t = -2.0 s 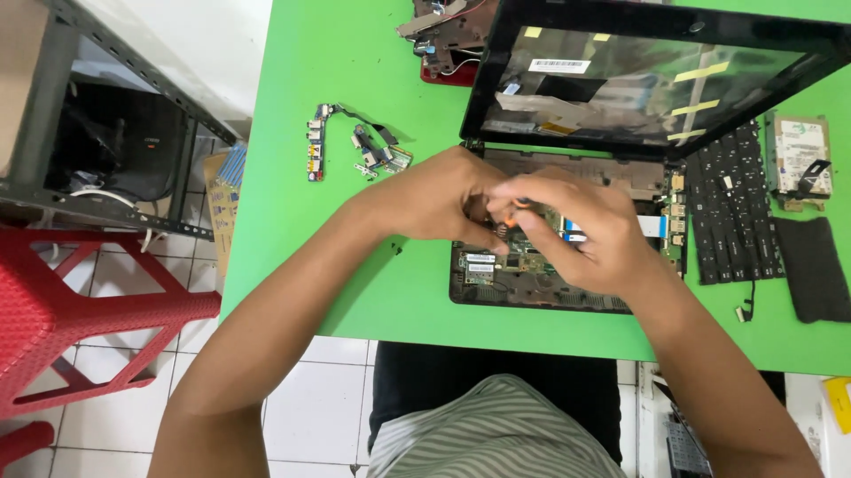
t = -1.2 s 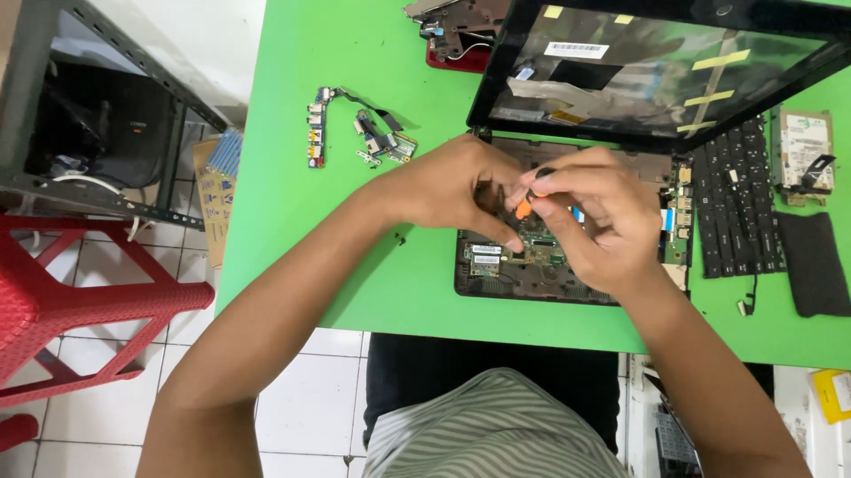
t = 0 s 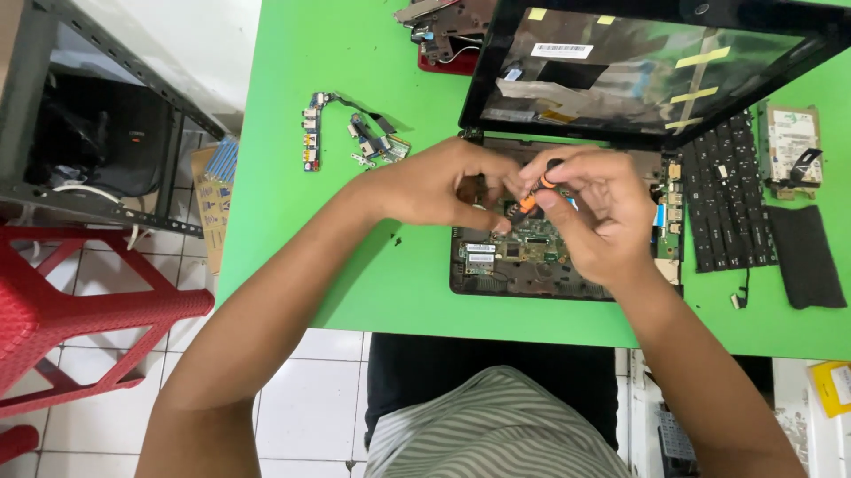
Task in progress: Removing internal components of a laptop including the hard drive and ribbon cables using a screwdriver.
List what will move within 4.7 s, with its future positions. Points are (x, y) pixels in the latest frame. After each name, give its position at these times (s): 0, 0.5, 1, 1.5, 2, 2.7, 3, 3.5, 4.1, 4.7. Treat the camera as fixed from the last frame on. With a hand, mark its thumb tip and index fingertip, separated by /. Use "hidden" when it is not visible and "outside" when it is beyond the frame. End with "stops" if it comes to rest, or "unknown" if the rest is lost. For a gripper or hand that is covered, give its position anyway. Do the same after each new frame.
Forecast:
orange and black screwdriver: (535, 197) (536, 204) (544, 204) (537, 205) (536, 205) (573, 177) (580, 176) (566, 180) (522, 204) (542, 185)
tiny black screw: hidden hidden hidden hidden hidden hidden (502, 220) (403, 245) hidden hidden
left hand: (504, 231)/(522, 203) (522, 246)/(510, 213) (520, 240)/(525, 226) (519, 237)/(517, 212) (523, 241)/(526, 211) (509, 242)/(518, 219) (492, 229)/(499, 227) (398, 243)/(388, 242) (402, 201)/(374, 207) (357, 259)/(362, 263)
right hand: (540, 194)/(555, 173) (535, 203)/(563, 186) (537, 196)/(554, 155) (541, 198)/(558, 174) (542, 201)/(561, 180) (601, 163)/(624, 139) (618, 156)/(645, 138) (602, 157)/(627, 141) (548, 188)/(567, 169) (571, 167)/(593, 148)

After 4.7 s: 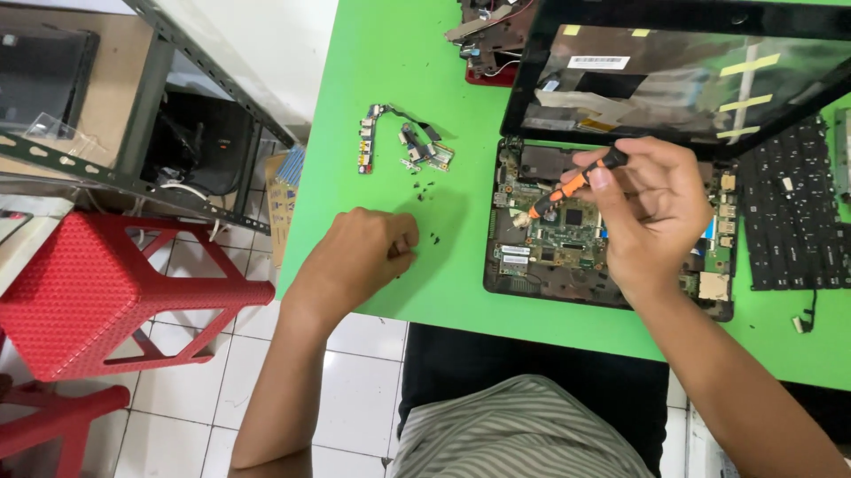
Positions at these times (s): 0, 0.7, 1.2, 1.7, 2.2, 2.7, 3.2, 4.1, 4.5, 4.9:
orange and black screwdriver: (569, 187) (561, 195) (543, 212) (535, 219) (523, 219) (515, 223) (501, 229) (520, 214) stops
left hand: (395, 251)/(398, 255) (409, 260)/(415, 265) (483, 206)/(507, 208) (512, 227)/(535, 204) (503, 233)/(528, 214) (495, 238)/(521, 223) (497, 252)/(500, 236) (517, 256)/(511, 224) (509, 250)/(540, 211) (507, 244)/(521, 221)
right hand: (598, 170)/(621, 152) (585, 181)/(601, 161) (564, 207)/(579, 181) (552, 218)/(568, 197) (535, 217)/(545, 195) (527, 223)/(534, 207) (482, 243)/(489, 229) (520, 212)/(540, 192) (508, 221)/(537, 185) (530, 203)/(534, 176)

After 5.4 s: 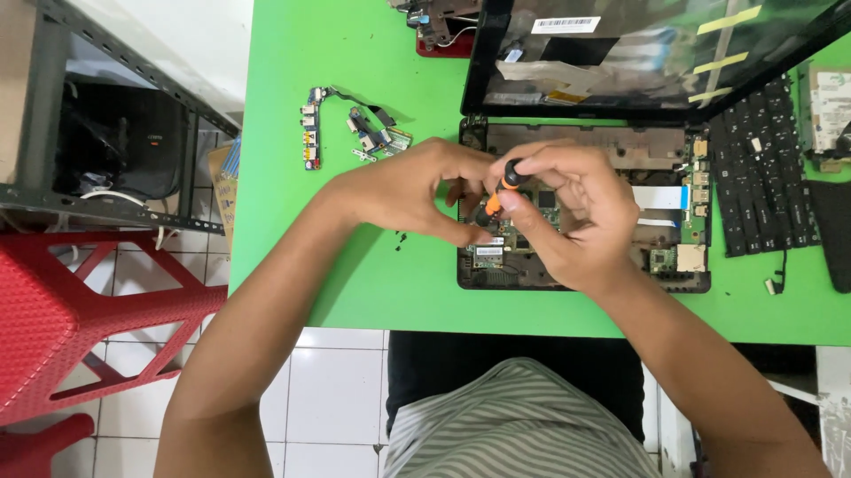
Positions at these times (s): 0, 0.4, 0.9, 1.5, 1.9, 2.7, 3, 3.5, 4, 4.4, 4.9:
orange and black screwdriver: (497, 199) (496, 198) (501, 194) (567, 155) (610, 140) (567, 186) (567, 186) (571, 190) (599, 199) (596, 197) (601, 179)
tiny black screw: hidden hidden hidden (484, 209) (490, 200) (504, 171) (507, 177) (513, 176) (538, 186) (542, 189) (604, 159)
left hand: (488, 244)/(498, 217) (491, 242)/(495, 211) (494, 243)/(494, 206) (481, 221)/(485, 213) (481, 201)/(493, 202) (498, 173)/(506, 194) (507, 181)/(509, 201) (512, 176)/(515, 200) (510, 186)/(514, 202) (511, 198)/(508, 209) (512, 199)/(506, 210)
right hand: (502, 197)/(523, 169) (493, 203)/(506, 168) (502, 197)/(516, 157) (602, 136)/(642, 115) (655, 121)/(705, 105) (533, 174)/(522, 169) (511, 184)/(519, 167) (513, 184)/(520, 168) (540, 181)/(557, 175) (544, 187)/(557, 176) (601, 168)/(601, 163)

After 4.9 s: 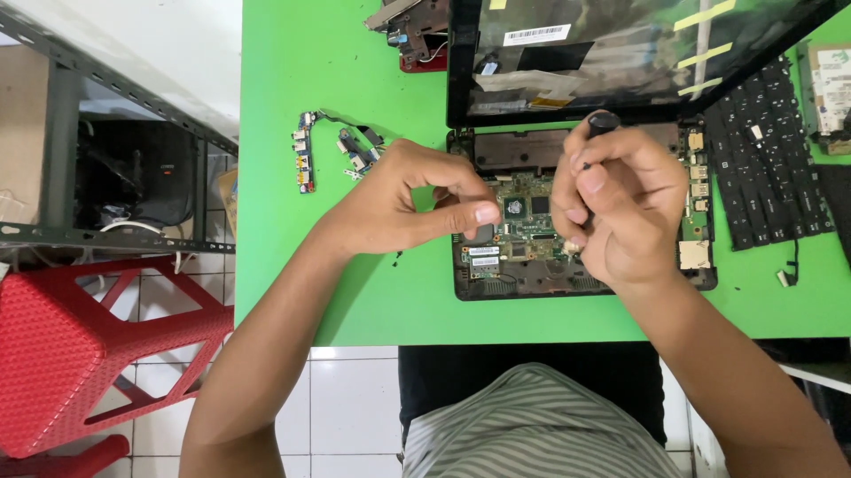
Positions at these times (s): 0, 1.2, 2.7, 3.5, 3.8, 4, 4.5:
orange and black screwdriver: (585, 186) (555, 189) (582, 170) (654, 139) (663, 112) (677, 111) (685, 112)
open black laptop: (578, 130) (578, 130) (578, 130) (578, 130) (602, 127) (597, 134) (591, 127)
tiny black screw: (586, 166) (510, 199) (408, 229) hidden hidden hidden hidden
left hand: (495, 213)/(492, 223) (500, 201)/(507, 191) (408, 226)/(419, 227) (549, 199)/(527, 164) (553, 275)/(562, 169) (547, 273)/(583, 182) (563, 261)/(599, 185)
right hand: (584, 175)/(584, 170) (519, 196)/(518, 189) (543, 160)/(531, 157) (663, 96)/(652, 74) (704, 74)/(698, 71) (722, 71)/(711, 72) (730, 70)/(721, 68)

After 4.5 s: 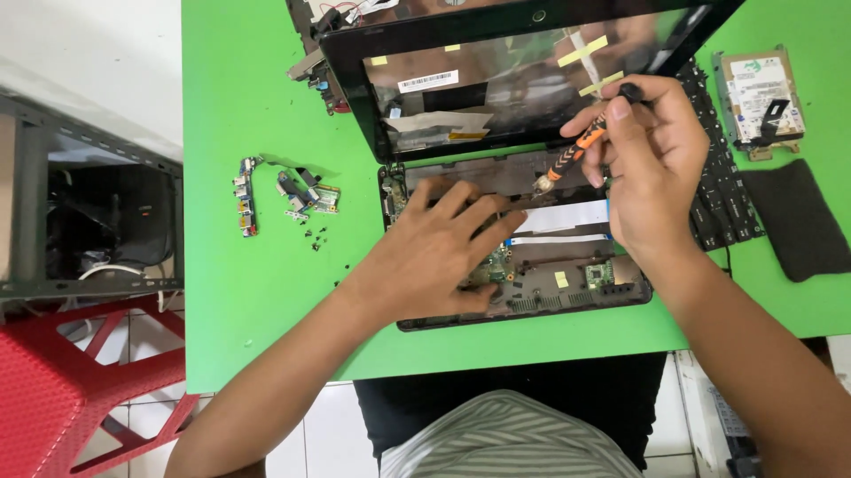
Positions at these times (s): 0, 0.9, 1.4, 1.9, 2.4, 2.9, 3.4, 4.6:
orange and black screwdriver: (582, 143) (557, 182) (563, 175) (564, 177) (566, 178) (437, 269) stops
left hand: (496, 289)/(518, 214) (470, 249)/(462, 239) (431, 317)/(408, 284) (441, 313)/(418, 279) (433, 275)/(419, 281) (412, 288)/(418, 274) stops
right hand: (613, 104)/(609, 101) (589, 146)/(581, 139) (593, 138)/(581, 132) (593, 136)/(580, 132) (596, 135)/(582, 132) (445, 255)/(444, 236) (458, 259)/(454, 242) (465, 261)/(461, 243)

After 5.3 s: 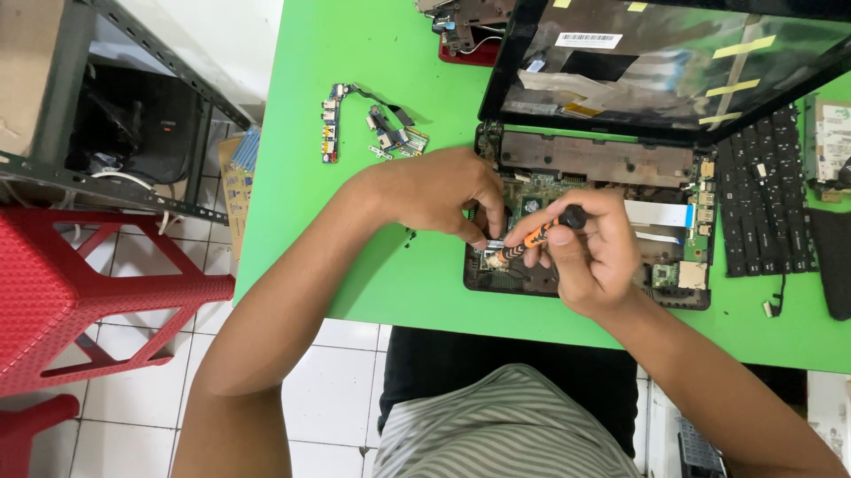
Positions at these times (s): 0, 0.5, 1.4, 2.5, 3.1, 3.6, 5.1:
orange and black screwdriver: (532, 238) (514, 256) (505, 240) (502, 264) (501, 257) (513, 253) (503, 252)
left hand: (485, 249)/(500, 238) (487, 250)/(500, 241) (485, 252)/(497, 239) (498, 298)/(489, 270) (488, 298)/(480, 271) (490, 290)/(491, 264) (497, 300)/(485, 252)
right hand: (564, 230)/(559, 216) (501, 254)/(520, 236) (506, 245)/(518, 182) (506, 281)/(505, 259) (505, 257)/(486, 226) (506, 252)/(499, 209) (494, 260)/(499, 236)

